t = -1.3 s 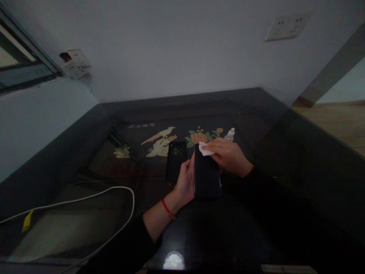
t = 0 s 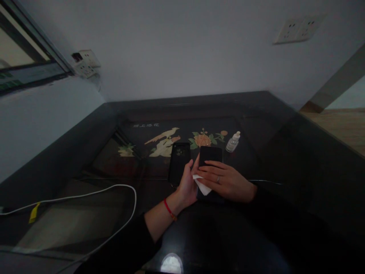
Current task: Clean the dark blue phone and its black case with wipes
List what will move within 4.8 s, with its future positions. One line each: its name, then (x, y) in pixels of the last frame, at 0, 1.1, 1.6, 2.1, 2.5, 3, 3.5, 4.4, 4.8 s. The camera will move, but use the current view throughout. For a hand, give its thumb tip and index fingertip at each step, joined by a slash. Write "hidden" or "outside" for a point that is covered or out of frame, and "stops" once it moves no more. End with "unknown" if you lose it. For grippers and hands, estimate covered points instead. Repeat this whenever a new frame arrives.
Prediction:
white wipe: (202, 185) (215, 187) (222, 171) (224, 172) (215, 216) (217, 189) (235, 169) (237, 162) (237, 163)
left hand: (194, 160)/(204, 154) (198, 160)/(208, 154) (199, 160)/(209, 154) (200, 160)/(210, 154) (197, 158)/(207, 153) (196, 160)/(205, 152) (199, 160)/(205, 151) (201, 162)/(207, 151) (203, 163)/(210, 151)
right hand: (206, 179)/(197, 177) (219, 184)/(210, 183) (227, 172)/(216, 169) (230, 172)/(219, 168) (220, 212)/(211, 209) (222, 189)/(213, 186) (242, 171)/(229, 163) (246, 165)/(234, 155) (244, 163)/(235, 155)

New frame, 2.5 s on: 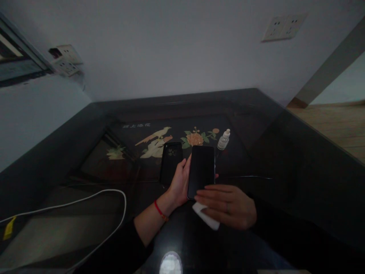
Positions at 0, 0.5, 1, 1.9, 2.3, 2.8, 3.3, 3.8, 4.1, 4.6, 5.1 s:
dark blue phone: (201, 173) (202, 172) (202, 173) (203, 174) (205, 175) (203, 173) (203, 173) (203, 174) (206, 176) stops
white wipe: (206, 215) (208, 188) (224, 167) (226, 160) (226, 161) (216, 178) (217, 187) (220, 182) (209, 198) (209, 189) (214, 169)
left hand: (188, 158)/(199, 152) (187, 159)/(197, 151) (190, 160)/(196, 150) (191, 162)/(198, 150) (193, 163)/(200, 151) (189, 161)/(197, 151) (189, 160)/(198, 152) (190, 161)/(199, 152) (193, 162)/(202, 153) (195, 162)/(203, 154) (196, 163)/(205, 154)
right hand: (210, 211)/(202, 209) (213, 188)/(204, 185) (231, 170)/(218, 162) (235, 163)/(222, 154) (233, 161)/(223, 154) (221, 180)/(213, 179) (219, 193)/(215, 195) (219, 189)/(215, 190) (216, 198)/(211, 198) (215, 191)/(208, 188) (221, 175)/(209, 172)

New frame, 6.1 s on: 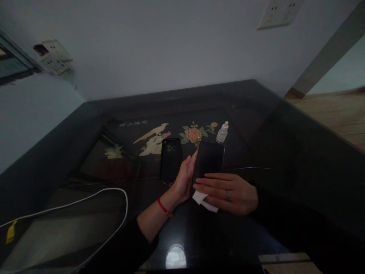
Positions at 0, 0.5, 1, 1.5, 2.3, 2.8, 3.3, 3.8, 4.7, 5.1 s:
dark blue phone: (208, 170) (197, 167) (199, 175) (208, 181) (208, 180) (208, 180) (207, 178) (202, 174) (203, 174) (206, 176)
white wipe: (204, 201) (225, 156) (211, 168) (221, 148) (208, 152) (200, 163) (213, 155) (218, 152) (196, 173) (195, 159)
left hand: (191, 155)/(204, 149) (191, 154)/(204, 155) (186, 156)/(210, 163) (193, 159)/(217, 164) (192, 156)/(210, 155) (189, 156)/(208, 155) (187, 156)/(208, 155) (183, 153)/(203, 151) (183, 154)/(204, 156) (184, 155)/(203, 154)
right hand: (214, 194)/(206, 194) (228, 160)/(220, 156) (218, 170)/(205, 166) (226, 153)/(215, 146) (212, 154)/(200, 151) (209, 158)/(197, 157) (220, 155)/(207, 151) (220, 153)/(208, 149) (201, 175)/(192, 172) (197, 164)/(188, 161)

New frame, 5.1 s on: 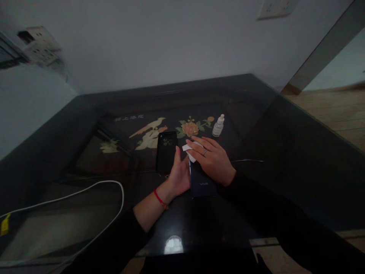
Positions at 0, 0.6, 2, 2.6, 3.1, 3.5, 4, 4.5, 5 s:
dark blue phone: (202, 169) (197, 164) (198, 164) (196, 164) (197, 163) (193, 163) stops
white wipe: (190, 151) (191, 188) (202, 173) (202, 194) (209, 171) (212, 165) (188, 155) (194, 136) (189, 149)
right hand: (193, 157)/(184, 154) (195, 185)/(188, 183) (206, 178)/(196, 177) (208, 190)/(199, 190) (213, 175)/(202, 174) (215, 170)/(204, 168) (195, 149)/(183, 145) (197, 140)/(186, 137) (196, 143)/(186, 141)

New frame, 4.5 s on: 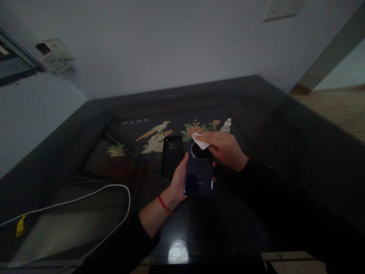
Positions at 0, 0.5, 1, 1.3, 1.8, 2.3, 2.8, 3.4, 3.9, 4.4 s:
white wipe: (200, 141) (195, 154) (203, 143) (198, 157) (207, 161) (194, 143) (209, 141) (212, 205) (192, 167) (227, 150)
left hand: (189, 154)/(208, 157) (191, 154)/(208, 156) (189, 153)/(207, 154) (189, 152)/(203, 155) (188, 153)/(204, 153) (192, 154)/(213, 156) (189, 152)/(208, 151) (187, 153)/(207, 150) (192, 154)/(203, 156) (188, 151)/(207, 150)
right hand: (203, 145)/(192, 141) (203, 149)/(192, 146) (207, 146)/(195, 144) (204, 158)/(193, 155) (212, 161)/(201, 159) (204, 141)/(191, 140) (216, 143)/(202, 139) (216, 201)/(206, 200) (201, 164)/(187, 162) (233, 148)/(227, 142)

